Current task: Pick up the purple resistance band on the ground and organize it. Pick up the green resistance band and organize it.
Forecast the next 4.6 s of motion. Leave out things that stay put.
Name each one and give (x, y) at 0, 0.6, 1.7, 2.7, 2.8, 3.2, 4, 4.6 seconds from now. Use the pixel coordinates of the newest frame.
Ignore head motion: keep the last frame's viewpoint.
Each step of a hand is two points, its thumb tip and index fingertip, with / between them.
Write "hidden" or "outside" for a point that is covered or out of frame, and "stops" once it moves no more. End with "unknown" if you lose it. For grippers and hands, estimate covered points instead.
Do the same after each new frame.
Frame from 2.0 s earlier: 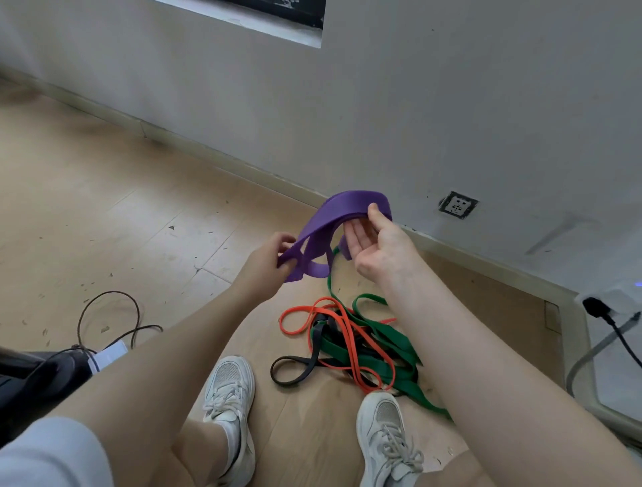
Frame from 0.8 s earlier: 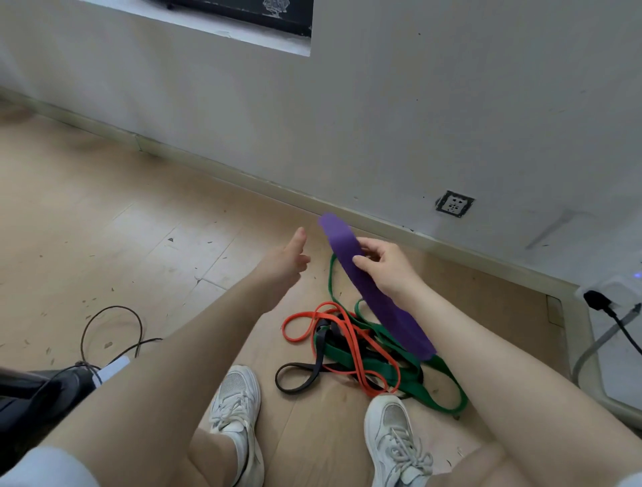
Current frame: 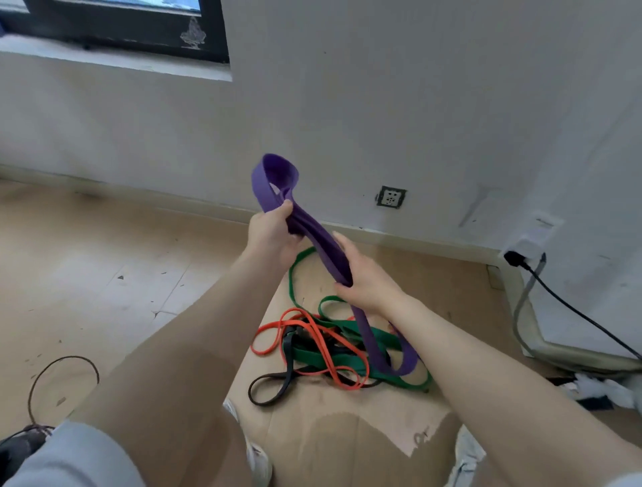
purple resistance band: (323, 244) (373, 172) (336, 199) (339, 197) (337, 207) (358, 235) stops
green resistance band: (341, 346) (341, 346) (341, 346) (341, 346) (341, 305) (331, 307) (365, 253) (406, 257)
left hand: (295, 208)/(294, 205) (317, 213)/(311, 215) (296, 236)/(292, 238) (317, 245)/(315, 245) (315, 249)/(316, 241) (310, 255)/(317, 248) (333, 174)/(332, 169) (346, 132)/(346, 116)
right hand: (334, 282)/(331, 228) (390, 242)/(364, 220) (359, 251)/(347, 234) (362, 246)/(360, 240) (367, 249)/(366, 242) (348, 272)/(355, 262) (375, 188)/(387, 184) (378, 165)/(381, 140)

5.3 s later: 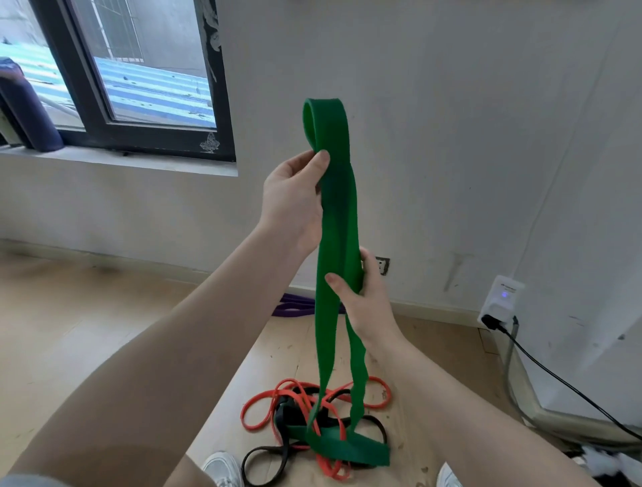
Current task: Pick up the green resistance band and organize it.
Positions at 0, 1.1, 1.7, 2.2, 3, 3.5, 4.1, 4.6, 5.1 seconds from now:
green resistance band: (338, 261) (329, 292) (336, 327) (361, 342) (342, 320) (364, 319) (345, 337) (355, 359) (357, 357)
left hand: (326, 158)/(326, 157) (325, 251)/(334, 270) (332, 286)/(334, 279) (349, 299)/(357, 302) (340, 270)/(346, 265) (344, 271)/(348, 266) (333, 273)/(347, 270) (337, 285)/(339, 289) (348, 296)/(341, 290)
right hand: (325, 272)/(341, 246) (334, 244)/(335, 237) (362, 276)/(336, 290) (360, 293)/(363, 286) (346, 327)/(335, 311) (352, 241)/(348, 247) (361, 274)/(360, 272) (368, 289)/(358, 289) (366, 296)/(375, 283)

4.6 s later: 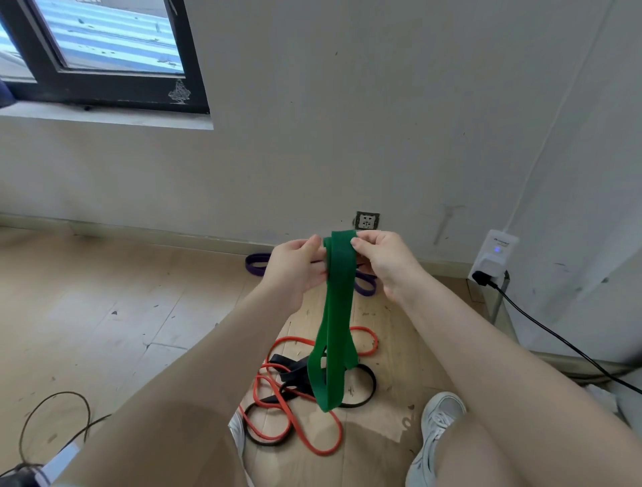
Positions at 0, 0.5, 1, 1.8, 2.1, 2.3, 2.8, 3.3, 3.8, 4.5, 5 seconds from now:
green resistance band: (337, 311) (340, 310) (332, 300) (345, 265) (344, 278) (346, 286) (323, 292) (328, 311) (330, 301) (334, 285) (334, 278)
left hand: (319, 238)/(322, 243) (331, 250)/(325, 244) (332, 248)/(329, 234) (335, 207)/(339, 199) (332, 211)/(330, 208) (336, 216)/(329, 213) (339, 214)/(345, 204) (328, 235)/(332, 223) (333, 224)/(332, 212) (336, 267)/(329, 257) (331, 264)/(325, 251)
right hand: (352, 241)/(342, 243) (350, 249)/(360, 235) (346, 236)/(338, 233) (360, 185)/(345, 177) (355, 199)/(354, 188) (353, 204)/(354, 191) (344, 230)/(350, 215) (337, 239)/(332, 223) (339, 225)/(340, 205) (345, 198)/(353, 188) (344, 198)/(354, 188)

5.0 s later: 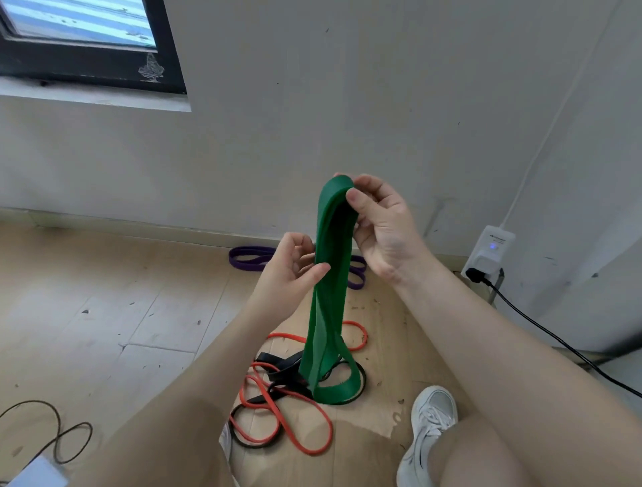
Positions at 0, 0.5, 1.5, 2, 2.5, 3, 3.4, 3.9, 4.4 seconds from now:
green resistance band: (330, 281) (325, 283) (314, 270) (316, 302) (320, 271) (316, 294) (311, 274) (310, 270) (316, 290)
left hand: (326, 266)/(320, 251) (339, 260)/(325, 247) (318, 250)/(320, 233) (315, 256)/(313, 240) (325, 251)/(321, 235) (329, 254)/(320, 242) (311, 229)/(301, 222) (308, 228)/(293, 224) (304, 231)/(290, 231)
right hand: (342, 194)/(354, 182) (324, 205)/(337, 192) (312, 243)/(316, 222) (329, 238)/(330, 222) (319, 242)/(326, 222) (315, 237)/(315, 221) (307, 294)/(317, 261) (297, 290)/(308, 265) (313, 294)/(319, 283)

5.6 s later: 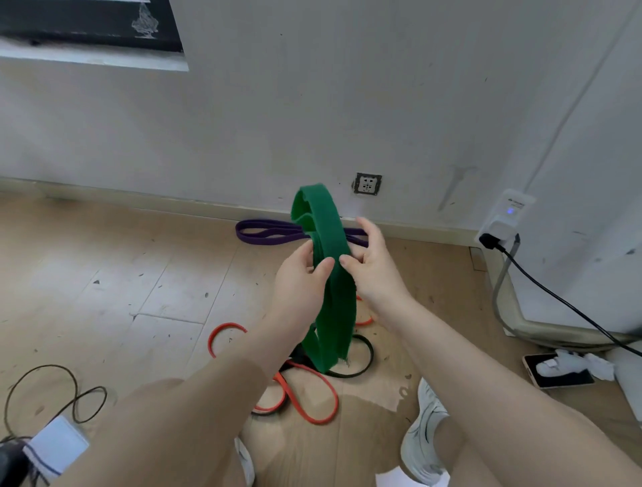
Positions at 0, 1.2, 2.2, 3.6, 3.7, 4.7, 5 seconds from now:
green resistance band: (337, 276) (309, 244) (317, 239) (300, 266) (299, 267) (302, 261) (310, 259)
left hand: (329, 249)/(333, 232) (291, 216)/(284, 206) (283, 221)/(287, 228) (280, 267)/(271, 265) (265, 280)/(266, 263) (298, 276)/(307, 256) (290, 277)/(297, 265)
right hand: (341, 252)/(347, 218) (331, 274)/(323, 270) (309, 269)/(340, 247) (343, 280)/(322, 267) (342, 279)/(317, 262) (342, 286)/(340, 268) (358, 278)/(355, 265)

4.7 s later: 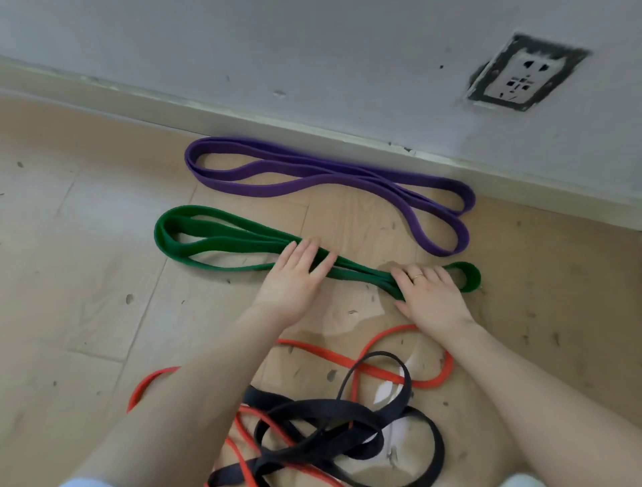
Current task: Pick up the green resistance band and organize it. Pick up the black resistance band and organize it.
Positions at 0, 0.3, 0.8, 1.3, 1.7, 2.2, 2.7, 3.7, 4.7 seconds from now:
green resistance band: (321, 261) (337, 255) (342, 251) (328, 244) (334, 249) (312, 265) stops
black resistance band: (333, 427) (333, 427) (333, 427) (333, 427) (333, 427) (340, 440) outside hidden hidden
left hand: (308, 274)/(329, 237) (293, 271)/(308, 247) (309, 263)/(330, 228) (316, 276)/(343, 240) (323, 289)/(339, 260) (341, 451)/(327, 399) unknown
right hand: (392, 301)/(391, 261) (426, 291)/(422, 259) (418, 297)/(434, 248) (413, 306)/(422, 276) (390, 321)/(410, 260) (388, 396)/(380, 386) unknown

